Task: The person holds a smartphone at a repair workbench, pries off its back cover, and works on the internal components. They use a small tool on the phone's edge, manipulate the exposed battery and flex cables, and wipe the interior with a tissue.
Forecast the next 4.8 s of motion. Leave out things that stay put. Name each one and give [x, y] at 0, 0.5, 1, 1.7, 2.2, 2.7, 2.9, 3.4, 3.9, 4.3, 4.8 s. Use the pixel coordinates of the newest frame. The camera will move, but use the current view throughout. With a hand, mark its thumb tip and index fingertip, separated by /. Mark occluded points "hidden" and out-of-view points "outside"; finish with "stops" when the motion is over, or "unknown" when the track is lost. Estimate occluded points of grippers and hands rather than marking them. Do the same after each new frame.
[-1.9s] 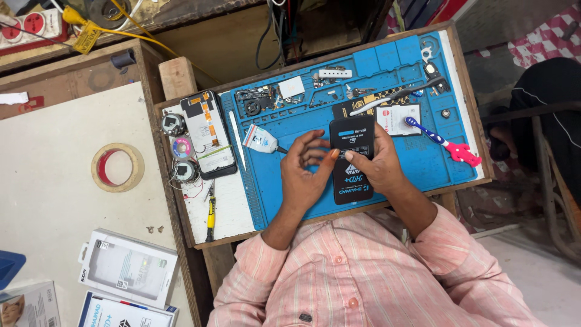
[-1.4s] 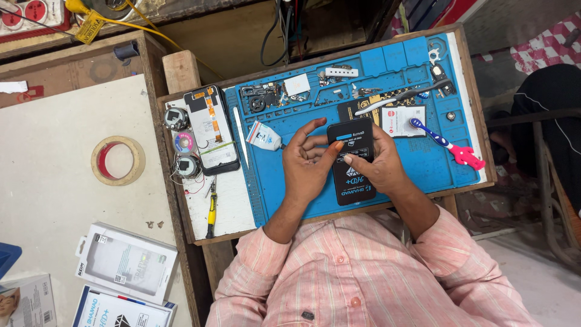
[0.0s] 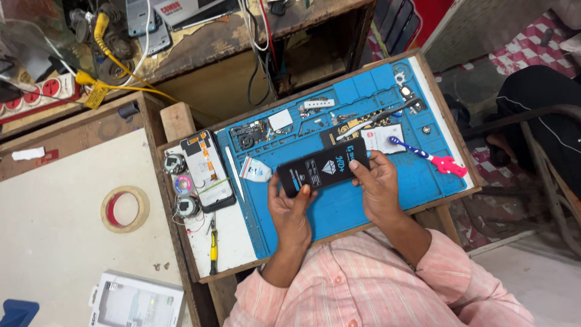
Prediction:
black smartphone with printed screen protector and open back: [323, 168] [328, 179] [342, 184] [343, 191] [339, 191] [346, 195] [347, 196] [353, 194] [359, 191] [363, 188] [364, 188]
left hand: [307, 186]/[284, 169] [313, 204]/[295, 186] [324, 221]/[310, 200] [339, 184]/[328, 149] [337, 183]/[331, 155] [322, 190]/[333, 158] [320, 191]/[332, 162] [324, 194]/[337, 169] [325, 217]/[336, 197] [327, 227]/[335, 210] [346, 244]/[342, 182]
right hand: [353, 164]/[359, 155] [353, 167]/[354, 158] [364, 163]/[365, 160] [355, 172]/[356, 169] [350, 174]/[353, 169] [355, 164]/[356, 168] [356, 162]/[357, 167] [363, 160]/[359, 162] [372, 156]/[368, 157] [379, 152]/[374, 153] [379, 150]/[376, 153]

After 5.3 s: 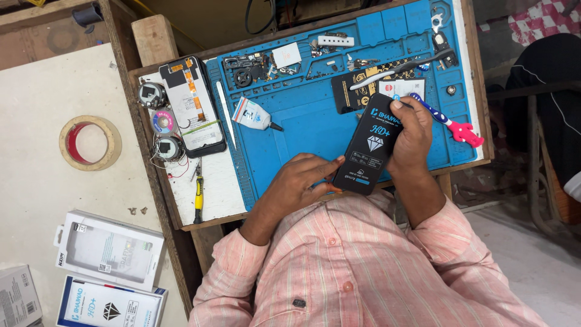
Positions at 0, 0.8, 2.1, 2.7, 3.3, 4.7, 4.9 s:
black smartphone with printed screen protector and open back: [371, 145] [371, 148] [371, 119] [362, 114] [359, 112] [359, 110] [360, 108]
left hand: [336, 193]/[343, 158] [341, 202]/[348, 146] [341, 178]/[312, 128] [320, 153]/[311, 132] [319, 149]/[308, 134] [318, 153]/[301, 132] [316, 155]/[302, 128]
right hand: [397, 104]/[389, 105] [394, 106]/[388, 108] [408, 94]/[405, 97] [404, 99]/[401, 100] [401, 101]/[396, 100] [401, 102]/[392, 93] [402, 102]/[393, 94]

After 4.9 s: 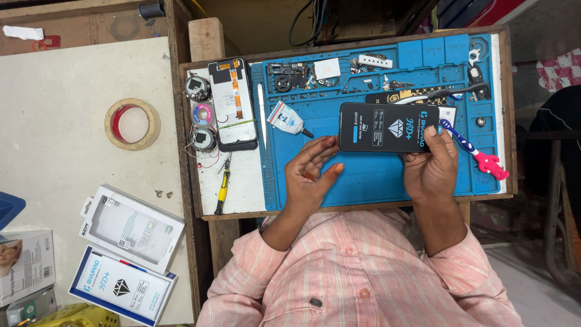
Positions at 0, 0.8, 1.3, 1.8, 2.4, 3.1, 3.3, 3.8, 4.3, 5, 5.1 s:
black smartphone with printed screen protector and open back: [389, 128] [375, 130] [371, 128] [374, 127] [372, 137] [377, 154] [381, 162] [382, 164] [373, 153] [366, 148] [367, 149]
left hand: [341, 167]/[332, 139] [329, 148]/[318, 136] [326, 146]/[315, 134] [335, 152]/[327, 147] [310, 147]/[306, 131] [328, 169]/[319, 141] [339, 190]/[337, 152] [341, 191]/[341, 156] [370, 202]/[348, 145] [366, 191]/[338, 131] [366, 192]/[339, 132]
right hand: [431, 128]/[424, 119] [415, 140]/[412, 138] [410, 140]/[405, 138] [413, 136]/[407, 132] [412, 136]/[403, 125] [416, 140]/[414, 131] [413, 139]/[413, 130] [410, 142]/[407, 135] [391, 132]/[393, 129] [397, 116]/[386, 123] [404, 111]/[388, 126]

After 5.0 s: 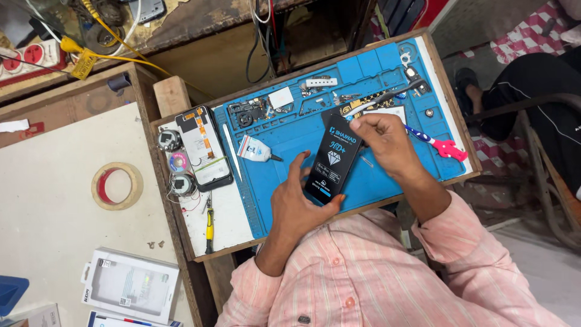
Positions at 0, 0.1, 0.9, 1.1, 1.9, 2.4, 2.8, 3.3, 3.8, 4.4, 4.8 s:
black smartphone with printed screen protector and open back: [334, 159] [335, 160] [336, 162] [332, 173] [328, 180] [334, 187] [329, 185] [329, 180] [330, 181] stops
left hand: [343, 199]/[304, 150] [344, 200]/[306, 150] [329, 206]/[313, 151] [313, 212]/[322, 154] [301, 210]/[337, 176] [299, 190]/[336, 149] [299, 178]/[331, 140] [305, 163]/[331, 135] [304, 158]/[327, 133] [305, 159]/[325, 131] [325, 168]/[325, 133]
right hand: [354, 124]/[348, 133] [358, 119]/[350, 135] [363, 161]/[361, 129] [359, 155]/[356, 141] [353, 160]/[348, 147] [356, 172]/[351, 161] [348, 178]/[341, 167] [343, 164]/[337, 147] [344, 160]/[342, 138] [351, 156]/[350, 142] [346, 159]/[353, 146]

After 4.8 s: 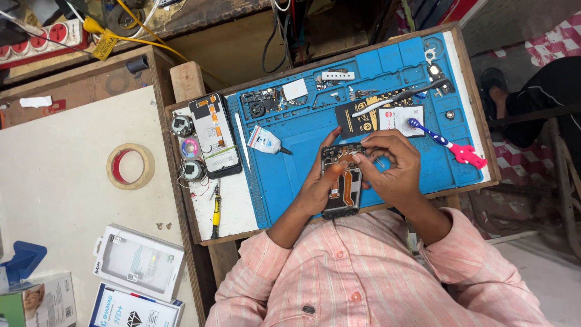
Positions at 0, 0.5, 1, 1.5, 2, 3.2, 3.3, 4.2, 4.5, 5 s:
black smartphone with printed screen protector and open back: [342, 180] [346, 181] [347, 181] [343, 180] [341, 180] [338, 180] [338, 178] [329, 180] [337, 180] [338, 182]
left hand: [335, 164]/[339, 128] [341, 156]/[345, 127] [338, 155]/[344, 126] [333, 152]/[338, 123] [329, 150]/[337, 124] [328, 153]/[329, 128] [326, 150]/[328, 126] [318, 152]/[318, 121] [332, 154]/[330, 124] [333, 155]/[337, 129]
right hand: [358, 156]/[366, 143] [359, 155]/[366, 137] [365, 146]/[365, 133] [367, 141]/[359, 132] [364, 149]/[356, 133] [360, 161]/[351, 135] [359, 159]/[349, 133] [328, 124]/[319, 102] [335, 149]/[326, 134] [334, 150]/[327, 139]

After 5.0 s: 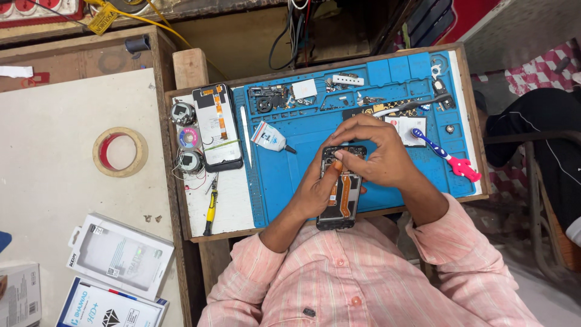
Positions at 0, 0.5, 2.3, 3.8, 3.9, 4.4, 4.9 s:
black smartphone with printed screen protector and open back: [340, 187] [340, 187] [326, 181] [329, 166] [325, 169] [324, 187] [327, 195]
black and white toothbrush: [409, 105] [409, 105] [409, 105] [409, 105] [409, 105] [395, 110] [411, 106]
left hand: [337, 159]/[341, 134] [339, 160]/[342, 134] [305, 153]/[325, 129] [295, 159]/[327, 132] [288, 157]/[326, 133] [307, 162]/[338, 160] [325, 188]/[335, 164]
right hand: [340, 155]/[334, 143] [338, 151]/[335, 144] outside [322, 207]/[326, 152] [329, 203]/[335, 153] [384, 118]/[381, 111] [421, 124]/[416, 117]

